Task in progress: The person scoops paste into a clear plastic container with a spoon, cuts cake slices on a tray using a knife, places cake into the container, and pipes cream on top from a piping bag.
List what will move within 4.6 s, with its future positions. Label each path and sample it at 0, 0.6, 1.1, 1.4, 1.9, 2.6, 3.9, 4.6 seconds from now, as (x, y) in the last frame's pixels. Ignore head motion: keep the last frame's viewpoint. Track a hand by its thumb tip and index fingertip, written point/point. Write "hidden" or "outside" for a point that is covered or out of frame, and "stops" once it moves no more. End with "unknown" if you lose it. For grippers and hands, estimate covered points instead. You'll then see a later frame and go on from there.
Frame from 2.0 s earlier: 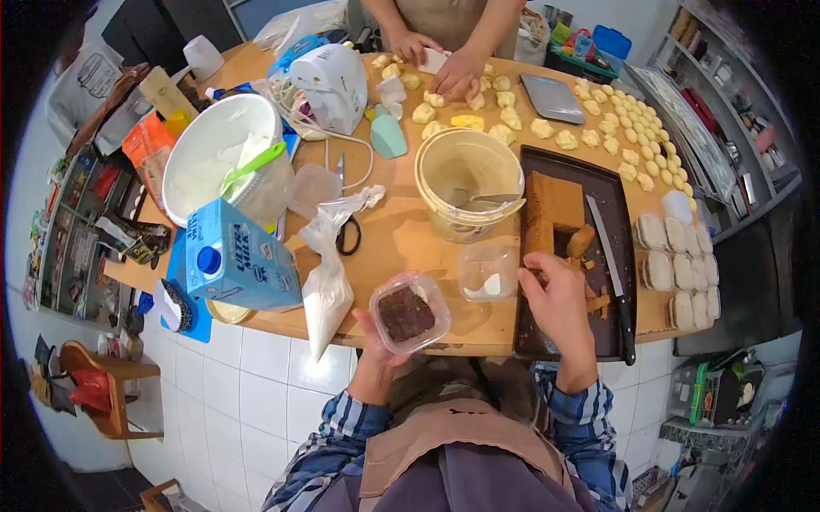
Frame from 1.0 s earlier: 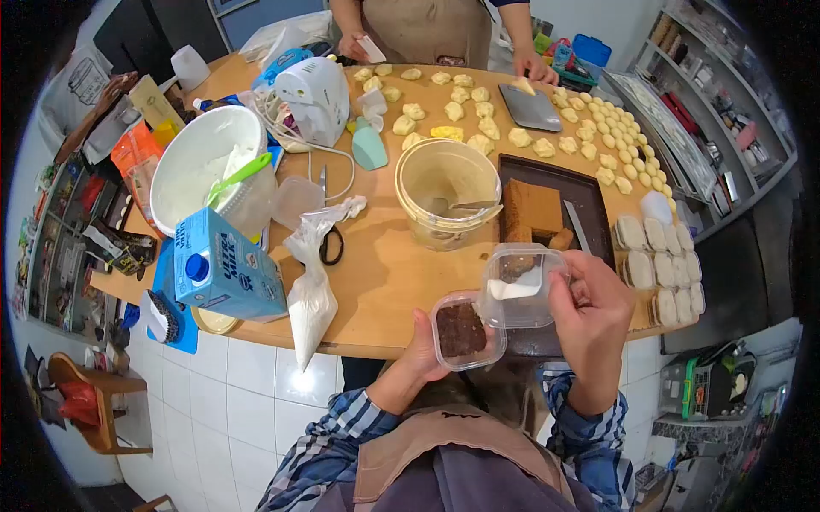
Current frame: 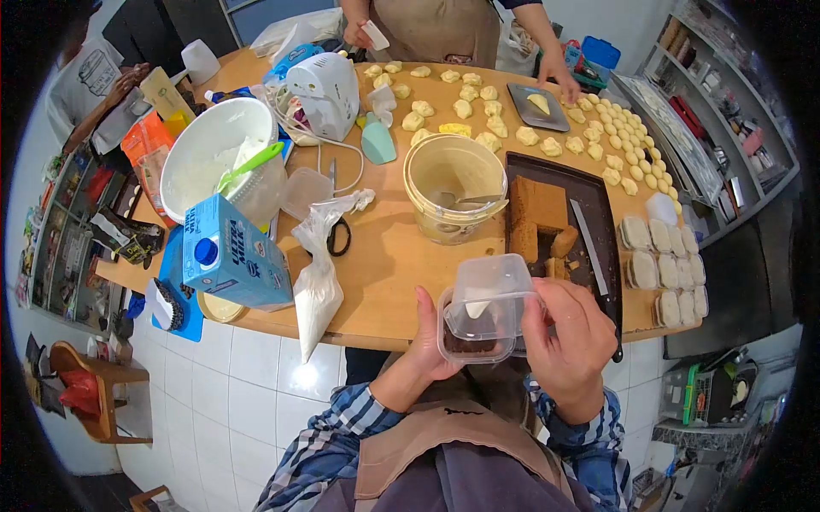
clear plastic pouring cup: (491, 296) (504, 302) (505, 308) (508, 306) (480, 312) (494, 283) (504, 318) (497, 293)
left hand: (406, 286)/(486, 281) (395, 286)/(483, 284) (399, 288)/(484, 287) (396, 286)/(484, 287) (397, 288)/(482, 283) (396, 295)/(484, 294) (405, 292)/(478, 290) (425, 293)/(489, 295)
right hand: (531, 305)/(540, 282) (542, 313)/(555, 290) (544, 318)/(555, 297) (547, 317)/(558, 296) (525, 322)/(533, 301) (536, 294)/(545, 274) (545, 331)/(556, 323) (534, 311)/(548, 293)

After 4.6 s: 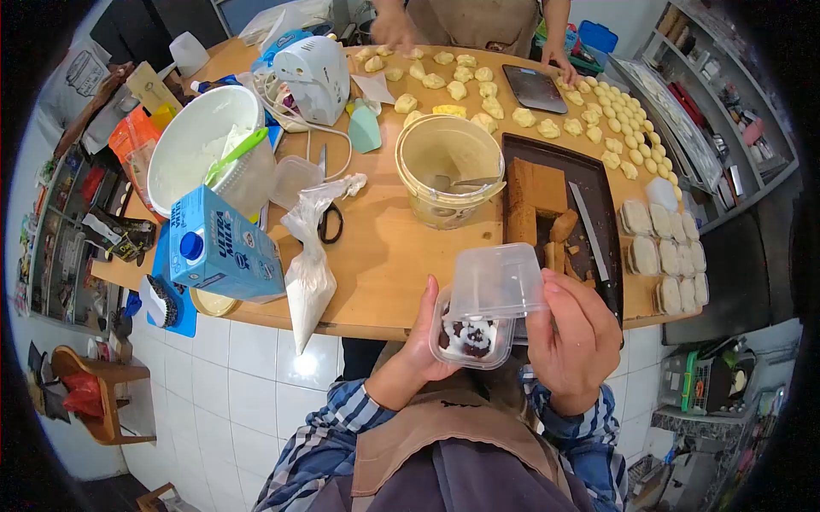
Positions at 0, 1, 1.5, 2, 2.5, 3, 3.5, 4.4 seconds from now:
clear plastic container with chocolate cake: (471, 332) (387, 296) (394, 287) (390, 284) (395, 284) (395, 287) stops
clear plastic pouring cup: (496, 282) (461, 266) stops
left hand: (420, 280)/(487, 281) (342, 273)/(386, 261) (353, 264)/(395, 256) (357, 262)/(397, 255) (359, 260)/(407, 257) (360, 262)/(408, 259) (365, 262)/(408, 260) (357, 266)/(404, 261)
right hand: (536, 301)/(551, 282) (482, 264)/(485, 248) (559, 284)/(576, 253) (613, 353)/(643, 326) (663, 376)/(689, 368) (636, 354)/(668, 335) (625, 358)/(659, 331) (603, 359)/(605, 356)

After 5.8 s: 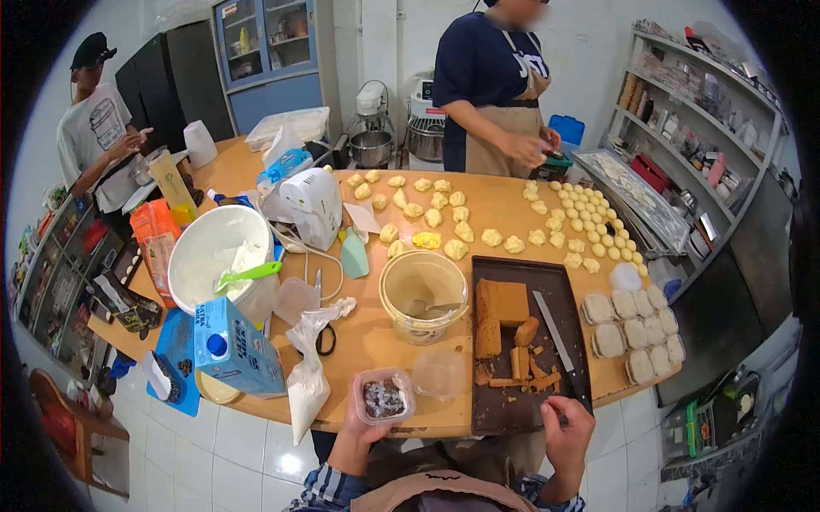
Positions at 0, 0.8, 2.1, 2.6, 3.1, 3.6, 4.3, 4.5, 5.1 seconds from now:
clear plastic container with chocolate cake: (383, 397) (383, 399) (380, 397) (382, 397) (381, 397) (382, 392) (319, 449) (305, 452) (291, 467)
left hand: (350, 372)/(391, 370) (328, 387)/(386, 375) (333, 382)/(385, 372) (333, 381)/(384, 373) (333, 381)/(387, 370) (343, 383)/(384, 368) (276, 442)/(315, 422) (259, 446)/(301, 423) (242, 465)/(283, 436)
right hand: (546, 407)/(552, 400) (523, 393)/(532, 366) (427, 285)/(428, 279) (428, 296)/(428, 292) (436, 297)/(433, 292) (403, 274)/(403, 270) (307, 366)/(326, 367) (299, 363)/(314, 367) (322, 330)/(322, 339)

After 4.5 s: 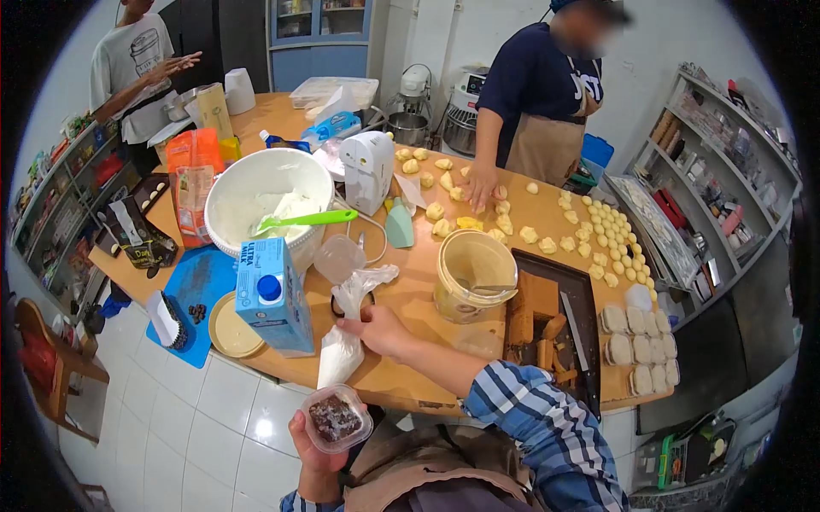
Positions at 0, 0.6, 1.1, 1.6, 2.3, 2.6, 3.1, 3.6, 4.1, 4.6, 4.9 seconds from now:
clear plastic container with chocolate cake: (336, 419) (322, 435) (398, 410) (479, 390) (489, 397) (490, 397) (485, 398) (484, 402) (483, 408) stops
piping bag of white cream: (341, 348) (367, 333) (612, 353) (602, 401) (555, 392) (550, 393) (538, 397) (531, 405) (530, 406) (530, 413) (529, 413)
left hand: (287, 409)/(334, 387) (266, 429)/(316, 399) (353, 390)/(399, 378) (450, 369)/(479, 363) (460, 388)/(478, 368) (461, 389)/(482, 368) (452, 388)/(478, 370) (445, 389)/(481, 373) (428, 377)/(484, 378) (416, 371)/(481, 377) (418, 368)/(481, 375)
right hand: (338, 323)/(349, 329) (382, 289)/(377, 299) (660, 335)/(645, 339) (665, 398)/(663, 392) (610, 400)/(580, 416) (599, 397)/(584, 416) (587, 402)/(564, 436) (588, 411)/(560, 435) (587, 405)/(576, 424) (583, 398)/(588, 424) (576, 393)/(575, 419)

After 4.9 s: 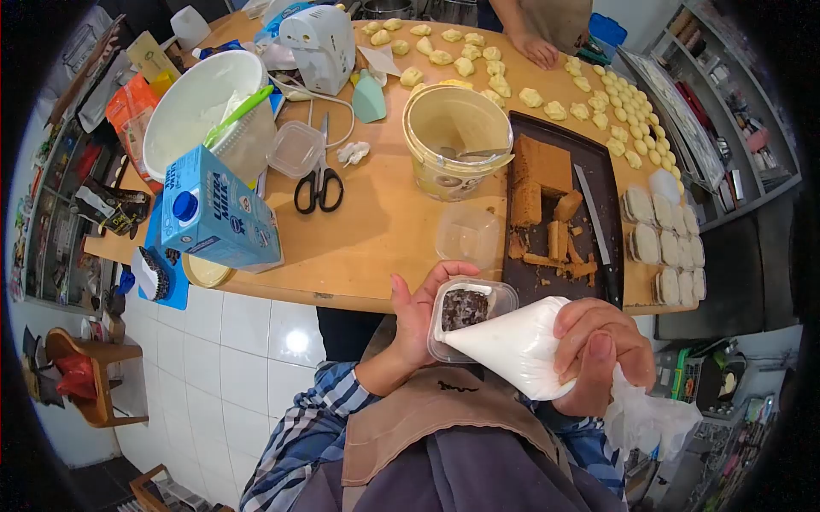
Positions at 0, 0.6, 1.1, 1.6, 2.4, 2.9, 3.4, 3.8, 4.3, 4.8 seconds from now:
piping bag of white cream: (524, 344) (526, 341) (523, 334) (521, 318) (516, 312) (521, 316) (517, 329) (507, 339) (501, 339) (512, 324)
left hand: (378, 269)/(472, 271) (381, 281)/(465, 271) (391, 278)/(463, 274) (393, 271)/(464, 275) (405, 257)/(483, 278) stops
right hand: (597, 324)/(593, 363) (579, 315)/(578, 360) (577, 318)/(563, 356) (561, 316)/(564, 331) (585, 301)/(568, 335) (576, 293)/(579, 331) (568, 309)/(579, 345) (569, 319)/(572, 356) (563, 312)/(573, 351) (587, 287)/(587, 333)

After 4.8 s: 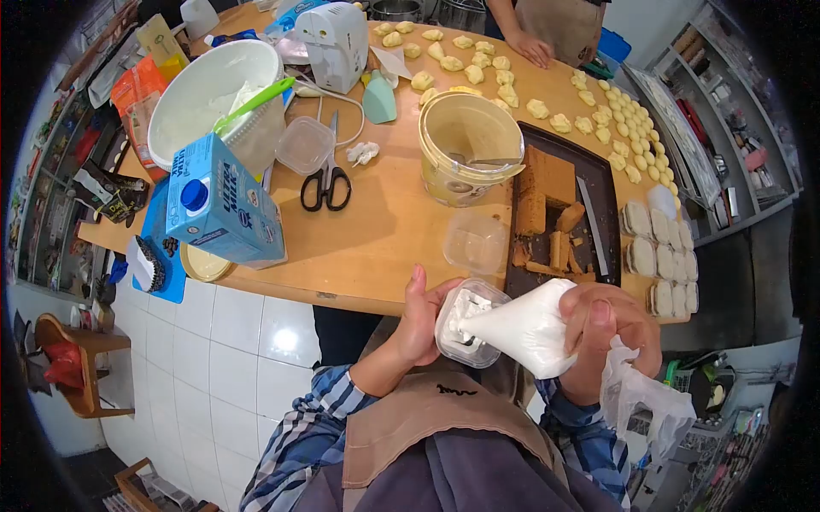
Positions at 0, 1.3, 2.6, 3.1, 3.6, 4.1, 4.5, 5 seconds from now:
clear plastic container with chocolate cake: (471, 323) (474, 324) (476, 321) (477, 318) (485, 294) (494, 297) (500, 306) (503, 309)
piping bag of white cream: (530, 328) (534, 310) (545, 340) (549, 334) (616, 300) (585, 302) (576, 298) (569, 298)
left hand: (410, 262)/(483, 281) (416, 261)/(483, 283) (403, 271)/(479, 281) (407, 273)/(478, 276) (468, 304)/(474, 258) (440, 263)/(493, 260) (447, 263)/(504, 270) (450, 265)/(507, 273)
right hand: (603, 294)/(600, 337) (594, 288)/(581, 324) (617, 317)/(602, 342) (622, 309)/(605, 328) (688, 294)/(672, 303) (653, 264)/(643, 286) (636, 245)/(631, 275) (629, 244)/(623, 271)

